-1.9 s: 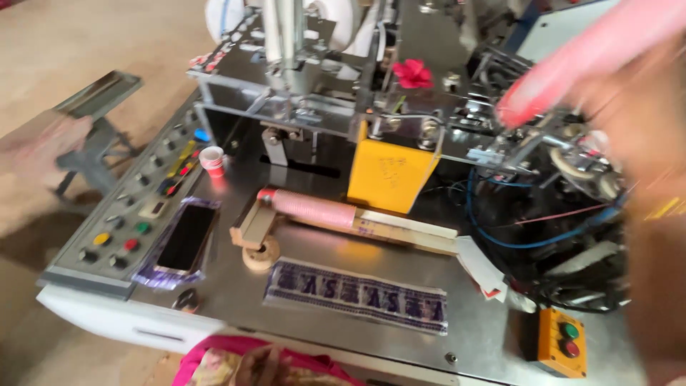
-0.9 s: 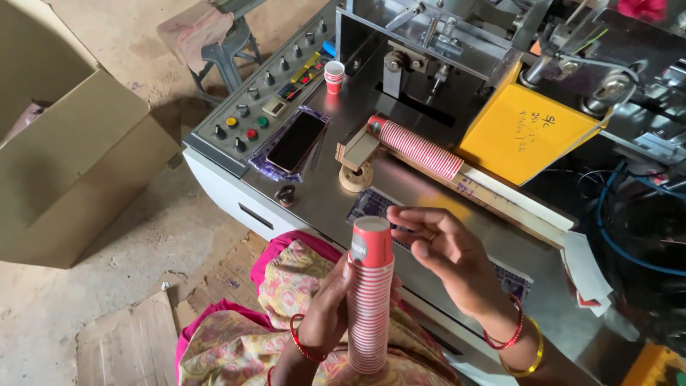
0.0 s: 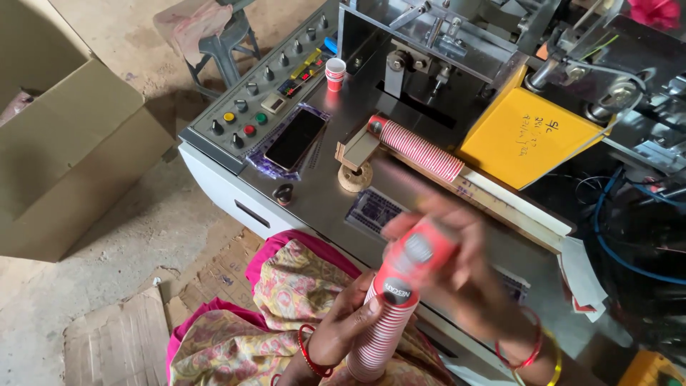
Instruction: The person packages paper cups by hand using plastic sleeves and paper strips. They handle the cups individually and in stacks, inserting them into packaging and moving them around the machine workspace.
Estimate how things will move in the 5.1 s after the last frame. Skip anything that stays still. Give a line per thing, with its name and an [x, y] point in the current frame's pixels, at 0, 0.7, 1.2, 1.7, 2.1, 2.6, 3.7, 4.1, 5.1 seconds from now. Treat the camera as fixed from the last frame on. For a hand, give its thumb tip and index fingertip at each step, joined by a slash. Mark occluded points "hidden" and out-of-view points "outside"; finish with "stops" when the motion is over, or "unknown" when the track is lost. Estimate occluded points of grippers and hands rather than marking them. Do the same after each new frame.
stack of red paper cups: [391, 300] [394, 291] [397, 291] [406, 278] [409, 284] [407, 294] [370, 267] [382, 267] [383, 268]
left hand: [380, 302]/[401, 286] [377, 300]/[401, 284] [378, 302]/[399, 292] [368, 308]/[395, 298] [371, 312]/[397, 297] [371, 319]/[399, 311] [366, 293]/[358, 260] [369, 298]/[362, 267] [371, 294]/[364, 264]
right hand: [431, 263]/[425, 209] [429, 263]/[463, 183] [414, 285]/[466, 192] [443, 257]/[503, 184] [421, 282]/[480, 197] [410, 301]/[449, 221] [405, 251]/[399, 211] [408, 256]/[426, 213] [385, 276]/[427, 216]

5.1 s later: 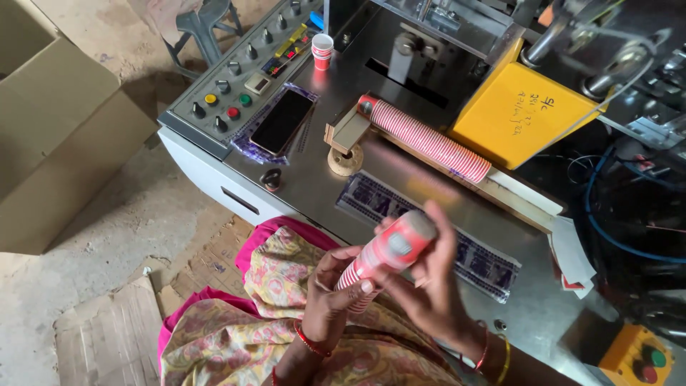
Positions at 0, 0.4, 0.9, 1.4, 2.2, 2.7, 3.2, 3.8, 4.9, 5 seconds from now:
stack of red paper cups: [381, 257] [389, 246] [463, 205] [468, 210] [421, 230] [440, 224] [462, 212] [479, 208] [530, 187] [558, 184]
left hand: [369, 284]/[361, 253] [363, 267]/[354, 239] [390, 272]/[368, 213] [378, 268]/[359, 207] [387, 265]/[388, 236] [383, 264]/[385, 239] [384, 264]/[382, 242] [377, 262]/[381, 238] [363, 257]/[376, 255] [364, 259]/[376, 257]
right hand: [383, 267]/[428, 206] [390, 257]/[449, 198] [447, 221]/[500, 176] [447, 222]/[500, 177] [403, 250]/[434, 200] [429, 238]/[452, 195] [455, 218]/[510, 172] [446, 226]/[489, 179] [492, 209]/[526, 173] [513, 202]/[555, 162]

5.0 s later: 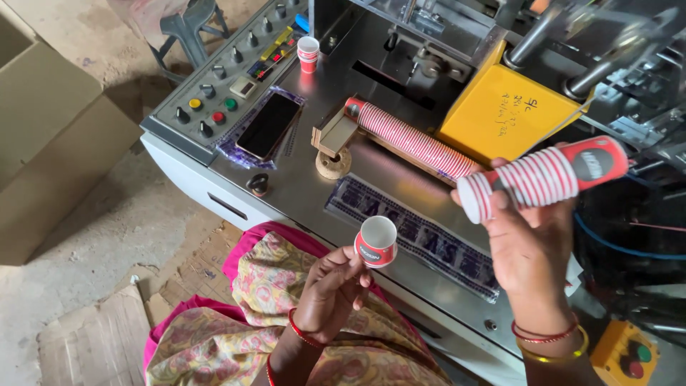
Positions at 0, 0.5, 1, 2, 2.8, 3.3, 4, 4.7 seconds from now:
stack of red paper cups: [539, 179] [491, 198] [509, 186] [506, 196] [493, 182] stops
white paper strip: hidden hidden hidden hidden hidden [563, 249] [440, 233] [390, 254]
red and white printed paper strips: [573, 271] [573, 271] [573, 271] [573, 271] [573, 271] [573, 271] [573, 271] [575, 255]
left hand: [352, 260]/[365, 258] [360, 260]/[372, 259] [360, 256]/[370, 265] [348, 255]/[355, 249] [345, 257]/[352, 248] [352, 258]/[361, 250] [391, 266]/[395, 256] [364, 237]/[371, 226]
right hand: [496, 198]/[535, 158] [441, 227]/[509, 165] [465, 207]/[543, 157] [507, 222]/[516, 181] [420, 235]/[426, 227] [558, 267]/[589, 256] [449, 259]/[443, 254] [561, 263]/[604, 253]

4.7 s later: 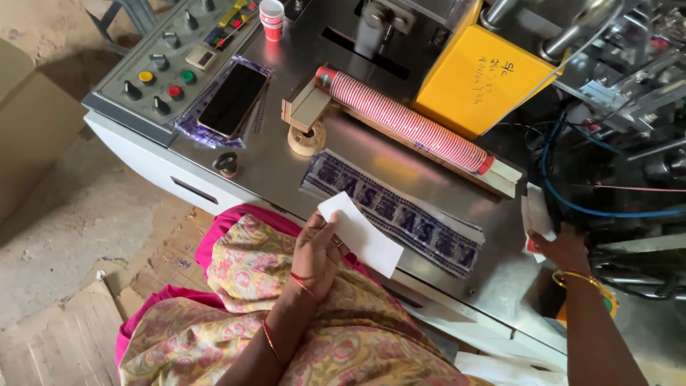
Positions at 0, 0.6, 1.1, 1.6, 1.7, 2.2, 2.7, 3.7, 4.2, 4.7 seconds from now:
white paper strip: [361, 234] [333, 223] [333, 225] [318, 237] [322, 235] [288, 227] [282, 227] [281, 246] [292, 234] [282, 232]
red and white printed paper strips: [537, 220] [530, 214] [536, 215] [410, 192] [374, 206] [328, 232] [321, 229] [286, 222] [318, 237] [312, 246]
white paper strip: hidden hidden hidden hidden hidden hidden hidden [353, 213] [370, 210] [492, 228]
left hand: [333, 218]/[340, 207] [315, 221]/[325, 198] [311, 220]/[325, 198] [342, 240]/[338, 217] [346, 238]/[342, 218] [321, 225]/[316, 220] [316, 226]/[319, 221] [284, 234]/[294, 224] [308, 246]/[307, 204] [295, 231]/[297, 208]
right hand: [524, 229]/[563, 216] [520, 228]/[542, 221] [535, 224]/[545, 224] [428, 205]/[430, 188] [397, 217]/[397, 200] [364, 268]/[364, 255] [357, 276]/[354, 259] [361, 229]/[365, 200] [377, 231]/[375, 203] [496, 241]/[502, 228]

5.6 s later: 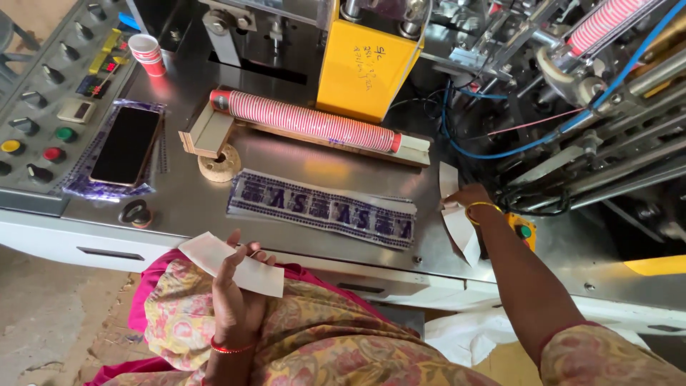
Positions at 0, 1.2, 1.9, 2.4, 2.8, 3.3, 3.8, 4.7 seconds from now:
white paper strip: [223, 261] [252, 238] stops
red and white printed paper strips: [247, 272] [302, 218] [302, 223] [298, 228] [296, 224] [293, 226] [301, 224] [317, 206]
white paper strip: [462, 233] [443, 245] stops
left hand: [241, 253]/[238, 232] [274, 223]/[264, 206] [271, 228]/[254, 212] [274, 229]/[256, 213] [274, 226]/[256, 210] [275, 225]/[258, 207] [272, 229]/[256, 210] [274, 233]/[260, 212]
right hand: [442, 200]/[453, 199] [328, 212]/[317, 208] [321, 209]/[314, 212] [319, 211]/[314, 206] [307, 232]/[302, 215] [299, 243]/[296, 219] [319, 207]/[312, 210] [335, 189]/[319, 201]

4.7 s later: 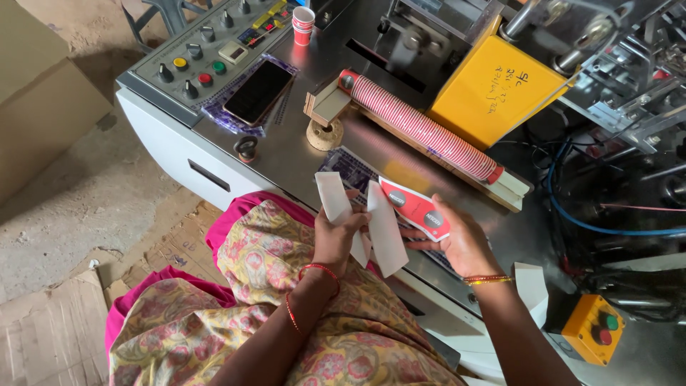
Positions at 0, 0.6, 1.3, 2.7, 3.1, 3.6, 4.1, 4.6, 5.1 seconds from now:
white paper strip: [340, 211] [355, 214] [345, 218] [354, 223] [354, 223] [355, 222] [348, 214] [360, 212] [366, 211]
red and white printed paper strips: [414, 209] [462, 197] [384, 204] [393, 212] [388, 215] [385, 210] [402, 202] [456, 188] [464, 186]
left hand: [365, 218]/[357, 194] [378, 233]/[377, 209] [364, 219]/[363, 207] [371, 217]/[370, 193] [373, 213]/[371, 196] [376, 216]/[371, 200] [372, 216]/[361, 197] [384, 234]/[377, 205] [385, 233]/[381, 206]
right hand: [440, 200]/[415, 205] [483, 174]/[478, 181] [397, 216]/[400, 207] [405, 216]/[408, 189] [385, 228]/[383, 202] [372, 242]/[391, 198] [420, 212]/[419, 199] [475, 182]/[478, 173] [485, 180]/[489, 173]

